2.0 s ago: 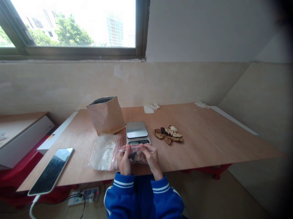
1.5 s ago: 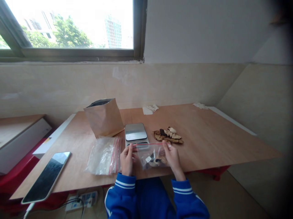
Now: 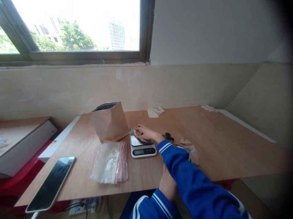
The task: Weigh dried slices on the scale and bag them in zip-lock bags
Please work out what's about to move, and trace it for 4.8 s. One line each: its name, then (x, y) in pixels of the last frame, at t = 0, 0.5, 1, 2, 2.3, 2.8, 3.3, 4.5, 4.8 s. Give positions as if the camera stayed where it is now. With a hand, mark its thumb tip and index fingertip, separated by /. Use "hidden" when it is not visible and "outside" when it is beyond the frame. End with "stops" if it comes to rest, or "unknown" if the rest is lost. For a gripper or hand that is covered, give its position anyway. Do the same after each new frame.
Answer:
zip-lock bag of dried slices: (190, 155) (193, 156) (189, 157) (181, 159) (197, 162) (185, 159) (194, 160) (193, 161) (180, 161)
dark dried slice: (168, 136) (168, 136) (168, 136) (169, 130) (146, 138) stops
reddish-brown dried slice: (164, 139) (164, 139) (164, 139) (164, 139) (164, 139) (164, 137) (146, 138) (140, 141) (140, 141)
left hand: (182, 175)/(182, 158) (191, 185)/(188, 165) unknown
right hand: (137, 137)/(134, 128) (143, 133)/(140, 124) (134, 137)/(132, 130) (166, 130)/(162, 126) (144, 130)/(146, 129) (163, 140)/(161, 134) (145, 143)/(145, 135) (160, 143)/(153, 142) (176, 148)/(171, 146)

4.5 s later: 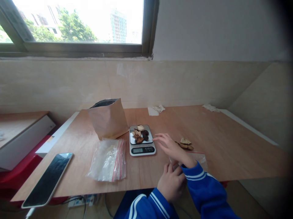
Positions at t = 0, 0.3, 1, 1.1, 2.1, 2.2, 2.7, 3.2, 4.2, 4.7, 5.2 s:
zip-lock bag of dried slices: (193, 162) (180, 162) (174, 170) (174, 169) (169, 127) stops
clear zip-lock bag with red seal: hidden hidden hidden (105, 159) (103, 156) (103, 155) (114, 146) (120, 147) (126, 151) (124, 146) (117, 143)
left hand: (186, 185)/(191, 173) (183, 180)/(192, 171) (154, 167)/(162, 164) (131, 156)/(136, 154) (116, 157)/(118, 155) (116, 155)/(117, 156) (119, 153)/(119, 145) (107, 146)/(107, 141) (127, 150)/(119, 137) (118, 145)/(113, 138) (110, 148)/(103, 142)
right hand: (160, 142)/(153, 140) (176, 148)/(170, 145) (176, 158)/(177, 163) (177, 154)/(178, 161) (151, 134)/(147, 137) (139, 146)/(135, 150) (124, 151)/(122, 150) (135, 145)/(133, 147) (131, 143)/(131, 144) (146, 132)/(146, 129) (146, 133)/(150, 129)

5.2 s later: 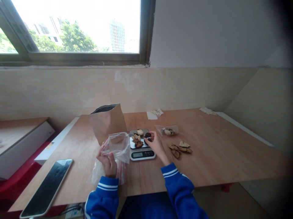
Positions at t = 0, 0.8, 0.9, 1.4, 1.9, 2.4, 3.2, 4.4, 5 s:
clear zip-lock bag with red seal: (117, 148) (120, 153) (120, 153) (120, 153) (117, 153) (118, 154) (117, 153) (116, 153) (118, 154)
handful of pale and tan dried slices: (138, 135) (138, 135) (138, 135) (138, 135) (138, 135) (138, 135) (135, 138) (138, 132) (117, 146)
dark dried slice: (148, 135) (128, 150) (127, 152) (125, 155) (121, 155) (123, 155) (120, 154) (118, 156) (122, 159)
reddish-brown dried slice: (139, 144) (139, 144) (139, 144) (139, 144) (137, 146) (118, 141) (117, 154) (121, 152) hidden
left hand: (110, 153)/(103, 147) (118, 156)/(110, 149) (118, 156)/(110, 149) (115, 158)/(108, 151) (109, 157)/(103, 149) (110, 155)/(105, 147) (109, 153)/(105, 147) (107, 152)/(104, 147) (111, 155)/(109, 146)
right hand: (145, 138)/(149, 134) (131, 149)/(131, 146) (132, 151)/(132, 150) (138, 143)/(133, 141) (138, 147)/(133, 144) (120, 142)/(116, 138) (137, 139)/(133, 135) (139, 134)/(136, 132) (120, 149)/(116, 146)

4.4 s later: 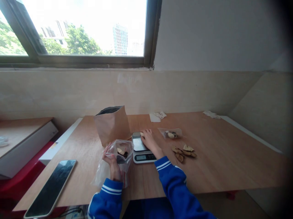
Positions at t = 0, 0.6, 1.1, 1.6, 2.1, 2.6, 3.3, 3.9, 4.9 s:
clear zip-lock bag with red seal: (120, 155) (123, 156) (127, 157) (131, 159) (134, 159) (123, 161) (146, 161) (150, 163) (145, 164)
handful of pale and tan dried slices: (142, 134) (123, 147) (126, 149) (129, 151) (134, 160) (120, 162) (143, 162) (145, 165) (140, 167)
dark dried slice: (123, 158) (127, 161) (130, 162) (134, 164) (131, 166) (129, 167) (153, 167) (159, 166) (152, 166)
left hand: (112, 153)/(108, 148) (116, 157)/(113, 147) (123, 158)/(120, 148) (125, 163)/(114, 150) (128, 156)/(129, 153) (108, 157)/(112, 157) (127, 157)/(131, 156) (133, 157)/(135, 154) (132, 158)/(132, 154)
right hand: (143, 136)/(140, 133) (125, 151)/(121, 147) (125, 150)/(124, 147) (127, 145)/(125, 144) (130, 144)/(126, 145) (136, 171)/(137, 160) (166, 152)/(165, 151) (172, 153)/(171, 151) (158, 156)/(155, 156)

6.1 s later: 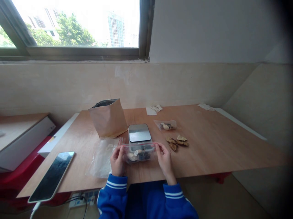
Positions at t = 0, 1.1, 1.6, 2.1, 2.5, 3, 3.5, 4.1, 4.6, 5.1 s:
clear zip-lock bag with red seal: (139, 153) (139, 154) (139, 154) (139, 155) (139, 156) (138, 156) (138, 157) stops
left hand: (124, 148)/(125, 147) (127, 149)/(127, 148) (127, 149)/(127, 149) (130, 150)/(130, 148) (129, 151)/(129, 150) (129, 151)/(129, 149) (131, 152)/(131, 150) (135, 153)/(134, 152) (136, 154)/(134, 153) (136, 154)/(135, 155)
right hand: (157, 145)/(154, 144) (152, 147)/(150, 146) (154, 146)/(152, 146) (150, 148)/(148, 147) (150, 148)/(149, 147) (147, 149)/(146, 147) (146, 150)/(145, 150) (143, 153)/(142, 152) (142, 153)/(141, 151) (139, 152)/(138, 153)

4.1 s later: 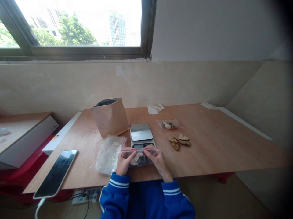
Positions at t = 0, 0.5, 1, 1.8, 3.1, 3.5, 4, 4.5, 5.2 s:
clear zip-lock bag with red seal: (140, 157) (140, 157) (140, 157) (141, 158) (174, 127) stops
dark dried slice: hidden hidden hidden (147, 160) (179, 128) stops
tan dried slices: (185, 142) (185, 142) (185, 142) (185, 142) (183, 138) (182, 137) (142, 126) (137, 130) (137, 130)
brown-edged dried slices: (174, 144) (174, 144) (174, 144) (174, 144) (174, 144) (174, 144) (174, 144) (174, 133) (167, 132)
left hand: (136, 152)/(135, 151) (137, 152)/(136, 151) (138, 153)/(137, 154) (127, 147)/(136, 148) (128, 148)/(135, 148) (129, 148)/(136, 149) stops
right hand: (145, 152)/(144, 151) (144, 152)/(143, 150) (141, 151)/(140, 152) (156, 144)/(148, 148) (174, 137)/(179, 134) (182, 135)/(183, 136) (144, 125)/(146, 126) (169, 133)/(173, 130) (168, 134)/(165, 131)

